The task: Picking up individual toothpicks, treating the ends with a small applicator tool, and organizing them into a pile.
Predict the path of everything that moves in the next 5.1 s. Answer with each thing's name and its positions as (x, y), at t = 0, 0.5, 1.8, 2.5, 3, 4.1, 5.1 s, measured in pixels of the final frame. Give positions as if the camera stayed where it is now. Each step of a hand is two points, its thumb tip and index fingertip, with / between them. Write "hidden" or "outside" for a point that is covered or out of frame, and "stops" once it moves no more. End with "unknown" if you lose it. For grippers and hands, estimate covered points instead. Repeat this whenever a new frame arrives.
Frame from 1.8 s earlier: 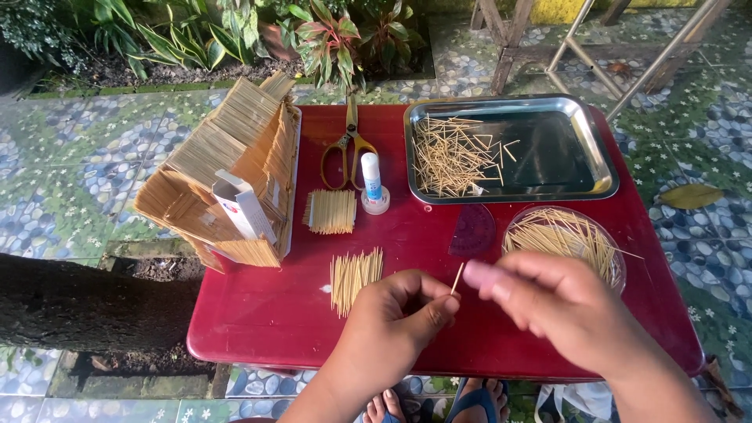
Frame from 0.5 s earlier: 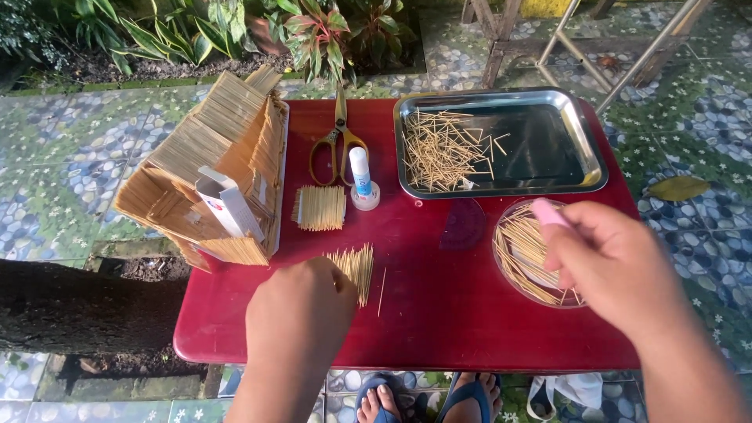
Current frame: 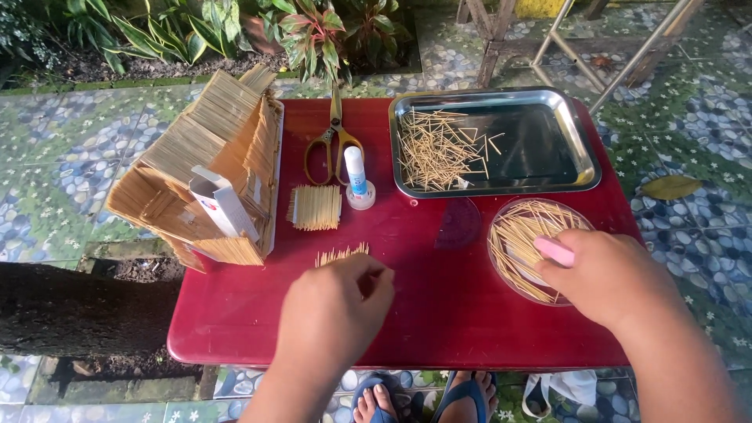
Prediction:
pink applicator tool: (555, 250) (564, 240) (467, 259) (466, 258) (487, 243) (473, 259) (468, 264)
wooden toothpick: hidden hidden (442, 288) (438, 287) (441, 289) (443, 305) (440, 291)
left hand: (383, 279)/(381, 292) (410, 286)/(417, 287) (442, 307)/(438, 313) (435, 302)/(439, 318) (436, 303)/(441, 318) (449, 315)/(443, 316) (440, 305)/(437, 314)
right hand: (544, 265)/(562, 275) (545, 248)/(569, 273) (460, 267)/(446, 273) (459, 265)/(459, 286) (481, 251)/(471, 262) (466, 271)/(449, 256) (459, 274)/(445, 264)

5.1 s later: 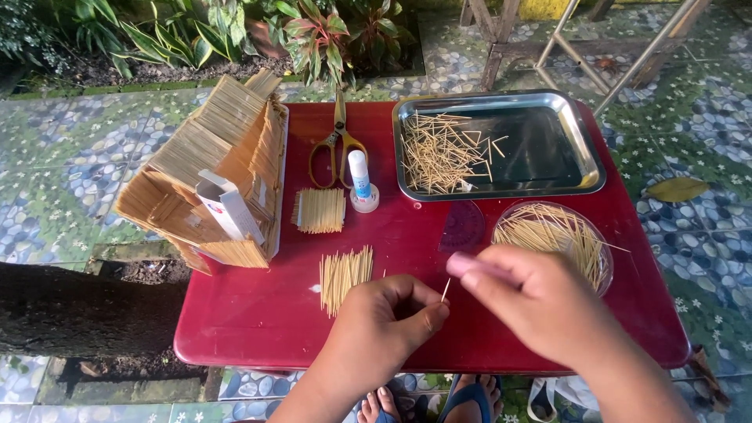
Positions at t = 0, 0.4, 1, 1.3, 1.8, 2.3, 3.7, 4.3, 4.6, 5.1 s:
pink applicator tool: (472, 267) (515, 236) (558, 253) (561, 250) (569, 245) (573, 238) (474, 251) (460, 268) (456, 273) (458, 294)
wooden toothpick: hidden hidden hidden hidden hidden hidden (445, 285) (441, 287) (440, 288) (413, 301)
left hand: (444, 308)/(441, 316) (361, 276)/(346, 279) (394, 282)/(390, 290) (413, 289)/(412, 299) (415, 289)/(415, 298) (414, 288)/(416, 294) (441, 301)/(441, 310) (435, 299)/(438, 315) (433, 298)/(436, 320) (431, 290)/(425, 296)
right hand: (463, 278)/(449, 267) (505, 239)/(506, 265) (540, 272)/(568, 276) (553, 261)/(559, 267) (557, 256)/(567, 269) (558, 248)/(579, 272) (474, 260)/(478, 287) (452, 272)/(446, 288) (446, 274)/(446, 303) (448, 302)/(441, 315)

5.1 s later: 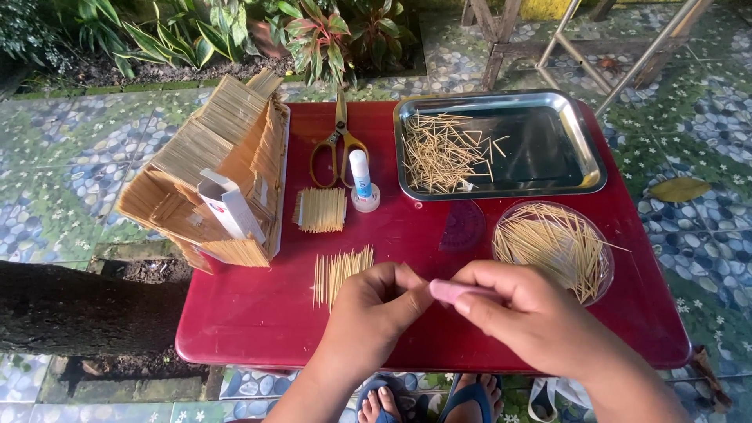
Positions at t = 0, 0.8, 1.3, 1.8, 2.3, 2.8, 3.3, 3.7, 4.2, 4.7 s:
pink applicator tool: (458, 293) (460, 282) (475, 267) (493, 264) (471, 291) (479, 285) (547, 238) (566, 251) (579, 243) (487, 286)
wooden toothpick: (414, 300) (443, 294) (439, 289) (435, 283) (438, 290) (436, 289) hidden hidden hidden hidden
left hand: (431, 289)/(425, 295) (441, 304)/(441, 323) (434, 302)/(443, 315) (434, 295)/(435, 309) (438, 292)/(443, 307) (437, 291)/(438, 305) (349, 274)/(337, 287) (403, 284)/(396, 290) (417, 287)/(421, 287) (443, 291)/(441, 288)
right hand: (448, 301)/(441, 314) (452, 289)/(439, 298) (475, 275)/(453, 265) (475, 292)/(470, 274) (438, 333)/(439, 264) (442, 337)/(446, 248) (515, 252)/(524, 221) (559, 264)/(569, 278) (569, 257)/(588, 274) (460, 295)/(475, 319)

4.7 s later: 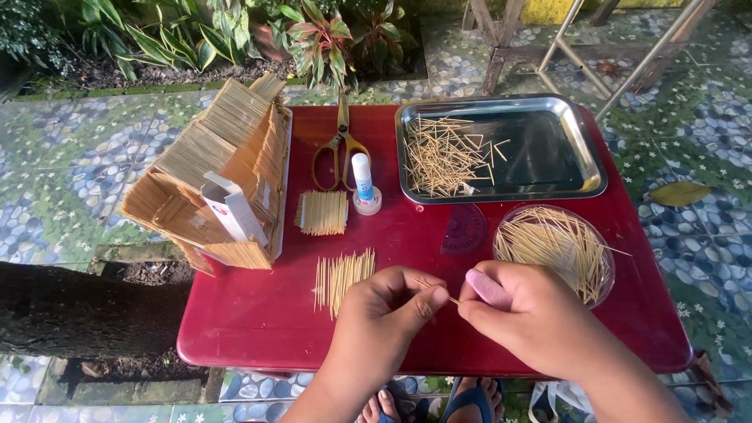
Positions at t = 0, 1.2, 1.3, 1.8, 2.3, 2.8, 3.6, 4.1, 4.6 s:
pink applicator tool: (488, 288) (523, 253) (554, 246) (491, 260) (466, 296) (467, 270) (480, 255) (462, 297) (462, 297)
wooden toothpick: (442, 293) (412, 277) (409, 276) (427, 266) (453, 282) (448, 291) (447, 291) (415, 275) (445, 280)
left hand: (445, 293)/(443, 290) (417, 280)/(414, 296) (420, 282)/(409, 293) (425, 282)/(426, 288) (447, 306)/(441, 315) (446, 310)/(445, 321) (440, 308)/(446, 317) (427, 283)/(426, 292) (448, 307)/(444, 315)
right hand: (461, 297)/(476, 321) (492, 263)/(490, 281) (538, 261)/(551, 288) (490, 270)/(475, 287) (451, 304)/(456, 325) (461, 277)/(443, 269) (474, 269)/(460, 259) (454, 307)/(432, 297) (452, 301)/(440, 315)

